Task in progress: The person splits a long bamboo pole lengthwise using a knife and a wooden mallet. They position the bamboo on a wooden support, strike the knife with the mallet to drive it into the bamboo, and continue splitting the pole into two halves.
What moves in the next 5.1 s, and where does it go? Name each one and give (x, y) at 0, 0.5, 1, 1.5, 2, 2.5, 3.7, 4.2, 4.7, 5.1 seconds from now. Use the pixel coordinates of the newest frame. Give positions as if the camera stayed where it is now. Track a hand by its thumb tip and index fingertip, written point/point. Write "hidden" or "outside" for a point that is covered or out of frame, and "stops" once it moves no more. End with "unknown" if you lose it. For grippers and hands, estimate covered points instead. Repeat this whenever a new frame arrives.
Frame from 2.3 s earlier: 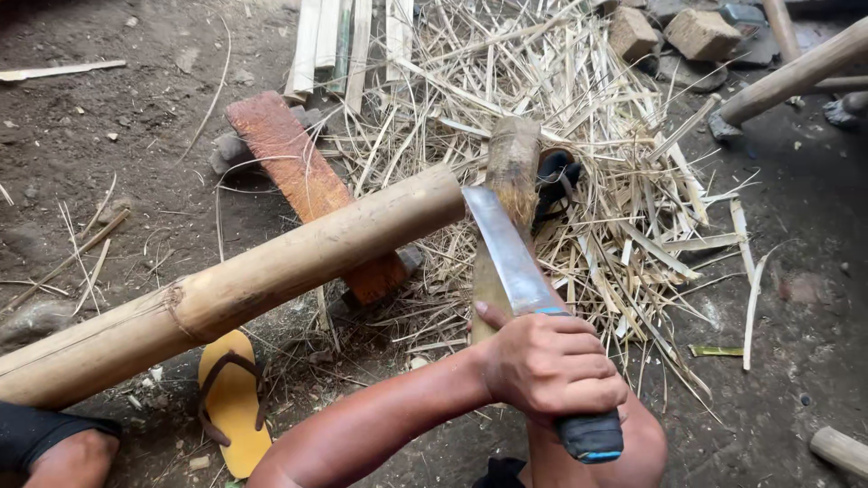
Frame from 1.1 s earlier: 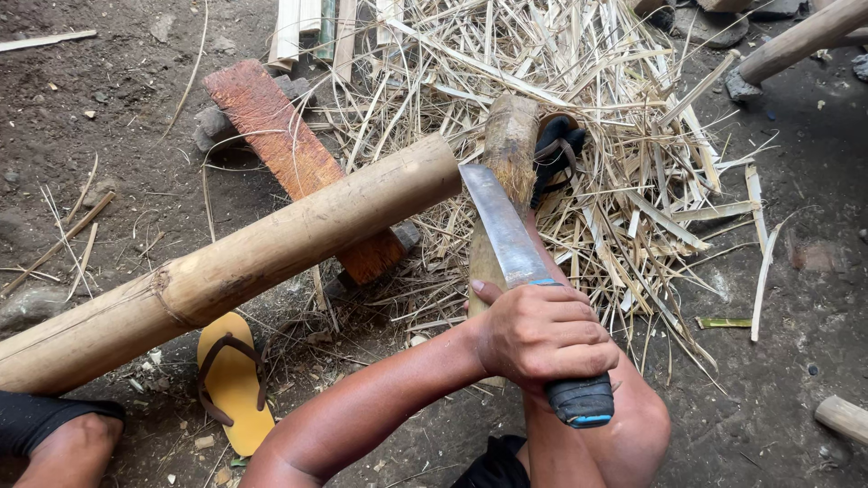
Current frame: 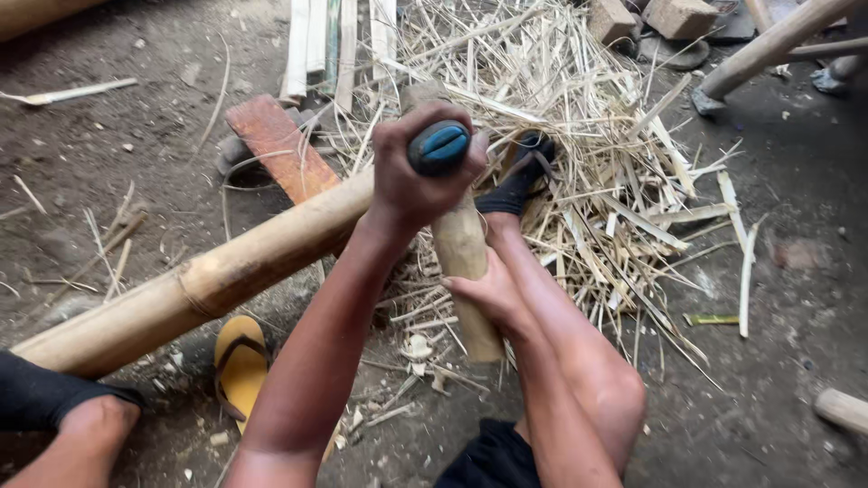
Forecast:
large knife with black and blue handle: (434, 156) (305, 151) (199, 178) (237, 186) (286, 164) (253, 192) (61, 252) (213, 362) (148, 365) (371, 301)
wooden club mallet: (458, 237) (685, 145) (626, 157) (349, 272) (396, 257) (440, 255) (324, 279) (367, 234) (367, 244) (437, 219)
long thick bamboo pole: (203, 287) (187, 294) (105, 334) (129, 352) (129, 352) (159, 360) (166, 322) (188, 317) stops
left hand: (474, 161)/(468, 147) (252, 113)/(257, 107) (120, 129)/(125, 125) (245, 111)/(241, 109) (319, 106)/(308, 114) (213, 123)/(208, 131) outside (292, 341)/(279, 343) (298, 353)/(276, 340) (455, 386)/(451, 348)
right hand: (448, 291)/(454, 254) (536, 209)/(555, 188) (602, 200)/(576, 189) (354, 346)/(366, 307) (411, 342)/(414, 321) (388, 295)/(387, 284) (261, 358)/(276, 342) (367, 324)/(382, 302) (378, 320)/(390, 302) (434, 332)/(441, 318)

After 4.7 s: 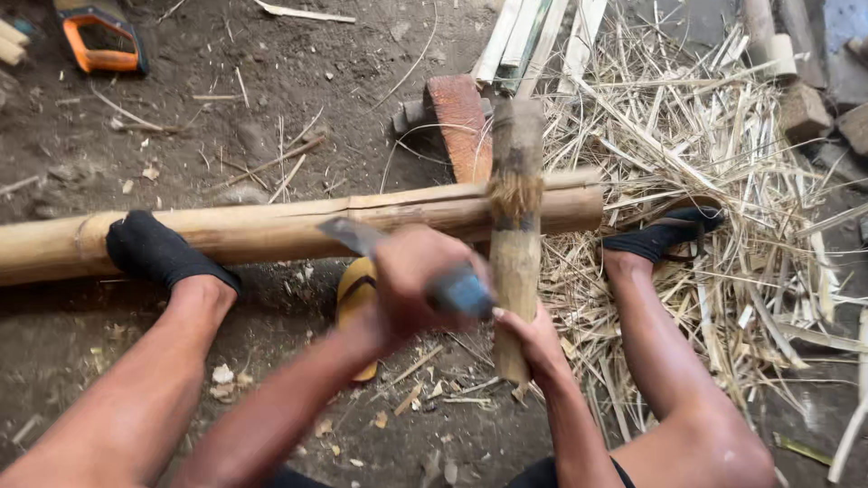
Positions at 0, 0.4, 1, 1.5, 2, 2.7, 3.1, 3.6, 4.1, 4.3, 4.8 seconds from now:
large knife with black and blue handle: (393, 260) (563, 288) (688, 324) (703, 325) (614, 239) (578, 209) (597, 272) (530, 223) (546, 153) (551, 160) (564, 296)
wooden club mallet: (515, 237) (593, 241) (622, 289) (629, 284) outside outside (580, 236) (703, 270) (515, 265) (540, 258) (538, 251)
long thick bamboo pole: (285, 233) (285, 233) (285, 233) (285, 233) (285, 233) (285, 233) (418, 228) (476, 256) stops
left hand: (512, 303)/(504, 284) (619, 396)/(633, 360) (758, 437)/(769, 419) (786, 440)/(782, 419) (649, 239)/(651, 230) (567, 191)/(573, 182) (655, 319)/(653, 302) (550, 239)/(546, 217) (588, 134)/(572, 132) (594, 89)/(580, 92) (592, 311)/(591, 294)
right hand: (502, 309)/(509, 298) (552, 342)/(553, 332) (610, 371)/(603, 366) (599, 359)/(589, 356) (822, 397)/(795, 391) (802, 390)/(806, 372) (558, 346)/(568, 325) (598, 314)/(595, 296) (486, 335)/(498, 320) (505, 332)/(518, 317) (508, 329)/(532, 313)

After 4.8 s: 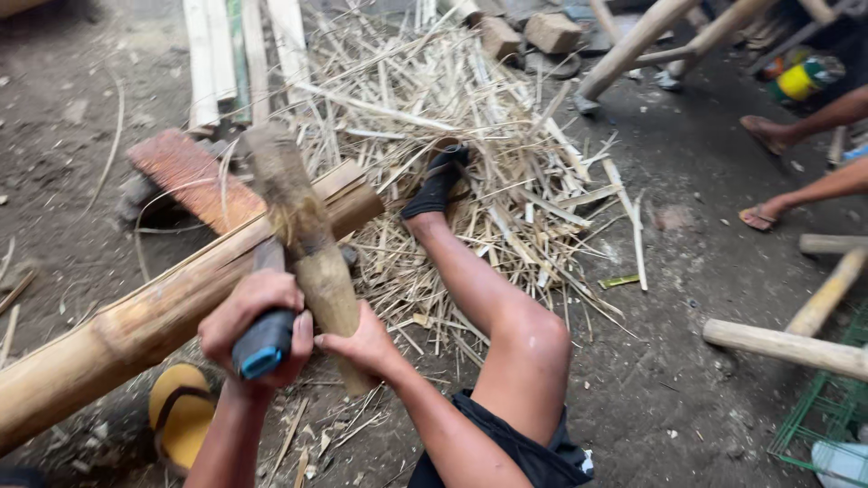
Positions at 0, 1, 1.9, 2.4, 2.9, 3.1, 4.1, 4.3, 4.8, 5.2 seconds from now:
large knife with black and blue handle: (267, 305) (260, 250) (246, 238) (241, 219) (203, 210) (159, 221) (84, 246) outside outside (159, 278)
wooden club mallet: (312, 251) (331, 251) (327, 256) (323, 256) (408, 239) (647, 168) (203, 330) (319, 252) (145, 384) (270, 346)
long thick bamboo pole: (129, 339) (129, 339) (129, 339) (129, 339) (129, 339) (129, 339) (129, 339) outside outside (93, 393)
left hand: (305, 300)/(294, 286) (283, 231)/(271, 235) (275, 220)/(266, 214) (260, 204)/(243, 193) (173, 176)/(171, 174) (51, 200)/(47, 191) (101, 237)/(94, 236) outside (49, 310)/(27, 311) (210, 227)/(187, 226)
right hand: (323, 338)/(348, 306) (327, 338)/(333, 310) (327, 336)/(340, 314) (327, 343)/(342, 318) (411, 329)/(412, 312) (622, 204)/(598, 196) (235, 396)/(245, 383) (354, 330)/(353, 322) (178, 459)/(195, 427) (281, 429)/(294, 390)

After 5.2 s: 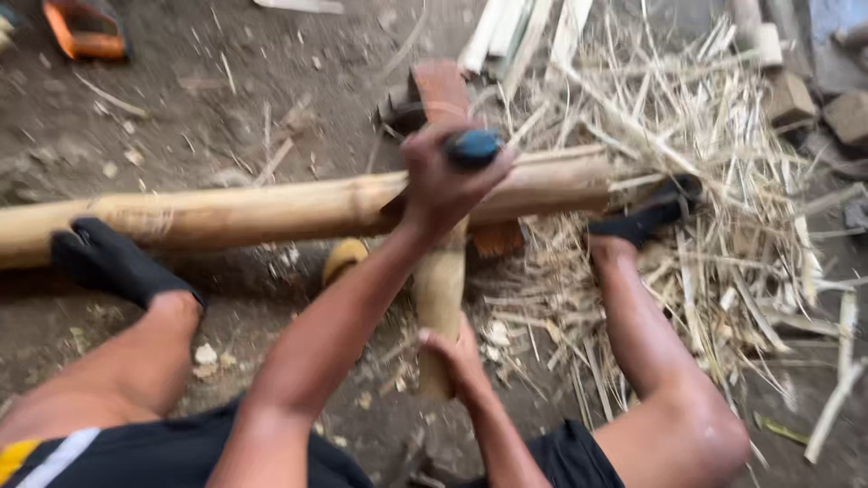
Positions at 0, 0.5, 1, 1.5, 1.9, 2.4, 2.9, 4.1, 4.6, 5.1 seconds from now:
large knife with black and blue handle: (441, 165) (335, 122) (353, 104) (263, 134) (241, 129) (441, 277) (679, 260) (673, 226) (657, 202) (566, 149)
wooden club mallet: (441, 264) (851, 300) (746, 252) (398, 233) (629, 182) (623, 206) (645, 245) (840, 268) (579, 247) (691, 229)
long thick bamboo pole: (292, 213) (297, 190) stops
left hand: (504, 147)/(488, 136) (280, 45)/(279, 51) (365, 51)/(361, 52) (218, 58)/(228, 62) (241, 117)/(241, 105) (493, 307)/(489, 291) (732, 368)/(753, 348) (698, 278)/(698, 261) (695, 206)/(695, 189) (596, 143)/(595, 125)
right hand: (419, 335)/(434, 310) (683, 222)/(661, 209) (659, 292)/(639, 277) (403, 302)/(403, 299) (567, 241)/(544, 238) (588, 276)/(588, 265) (631, 370)/(670, 366) (783, 335)/(760, 325) (561, 308)/(584, 286) (629, 274)/(641, 257)

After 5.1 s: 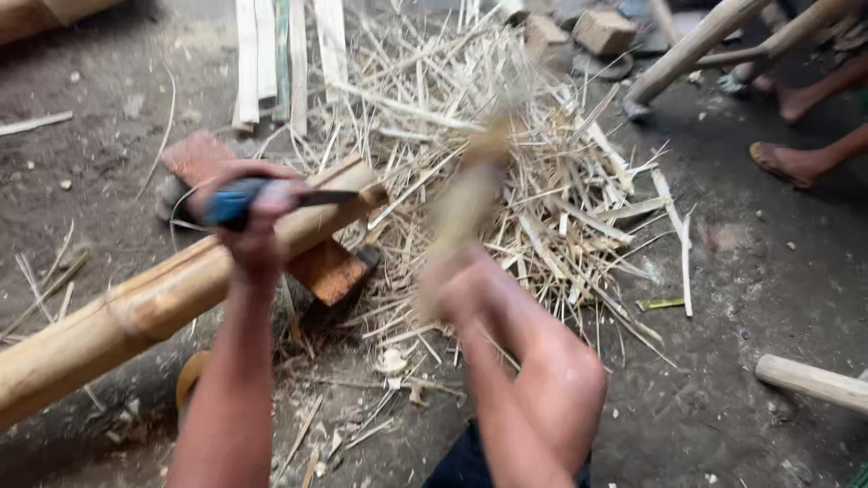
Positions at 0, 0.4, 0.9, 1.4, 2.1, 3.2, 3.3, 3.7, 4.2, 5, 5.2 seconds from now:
large knife with black and blue handle: (278, 199) (313, 200) (201, 209) (224, 216) (182, 214) (151, 213) (146, 222) (106, 260) (128, 264) (181, 336) (237, 361)
wooden club mallet: (472, 197) (342, 261) (572, 187) (396, 261) (274, 311) (456, 219) (593, 231) (264, 315) (202, 335) (338, 291) (336, 272)
long thick bamboo pole: (142, 309) (163, 292) (189, 313) (101, 361) (83, 349) (107, 345) (107, 345) (104, 354) (115, 342) (170, 349) (183, 320)
left hand: (300, 182)/(294, 167) (348, 181)/(333, 175) (121, 181)/(118, 169) (198, 153)/(187, 149) (217, 201)/(209, 210) (118, 155)/(114, 153) (111, 151)/(110, 152) (71, 193)/(72, 203) (176, 208)/(168, 217) (228, 323)/(218, 313) (333, 366)/(312, 355)
right hand: (442, 260)/(456, 236) (357, 334)/(379, 289) (528, 261)/(521, 249) (431, 330)/(428, 312) (298, 389)/(299, 364) (480, 299)/(454, 307) (591, 239)/(548, 238) (299, 384)/(304, 376) (232, 400)/(241, 393) (355, 354)/(362, 319) (364, 348)/(366, 317)

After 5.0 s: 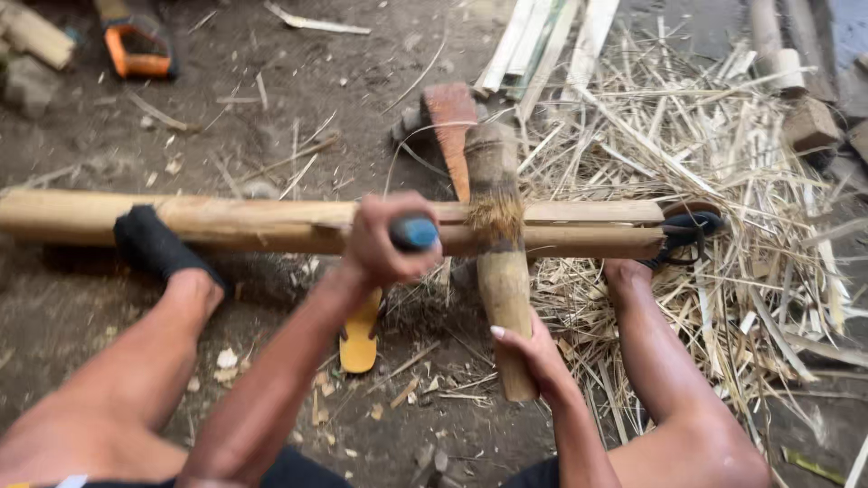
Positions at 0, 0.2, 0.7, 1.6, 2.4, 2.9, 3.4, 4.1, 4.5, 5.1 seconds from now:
large knife with black and blue handle: (400, 233) (411, 274) (420, 279) (348, 160) (734, 342) (768, 323) (765, 321) (760, 322) (765, 318) (709, 214)
wooden club mallet: (502, 258) (511, 241) (511, 244) (514, 244) (699, 268) (687, 281) (664, 281) (642, 285) (667, 278) outside
long thick bamboo pole: (332, 226) (352, 204) stops
left hand: (440, 243)/(434, 230) (482, 324)/(473, 305) (500, 327)/(493, 308) (421, 183)/(413, 159) outside/(815, 448) (826, 456)/(855, 438) (829, 451)/(853, 432) (825, 452)/(850, 435) (824, 446)/(849, 427) (751, 222)/(765, 206)
right hand: (494, 323)/(504, 293) (506, 322)/(510, 294) (511, 325)/(515, 296) (515, 320)/(521, 289) (679, 443)/(702, 429) (697, 404)/(731, 417) (683, 427)/(708, 444) (689, 479)/(694, 470) (713, 436)/(716, 433) outside

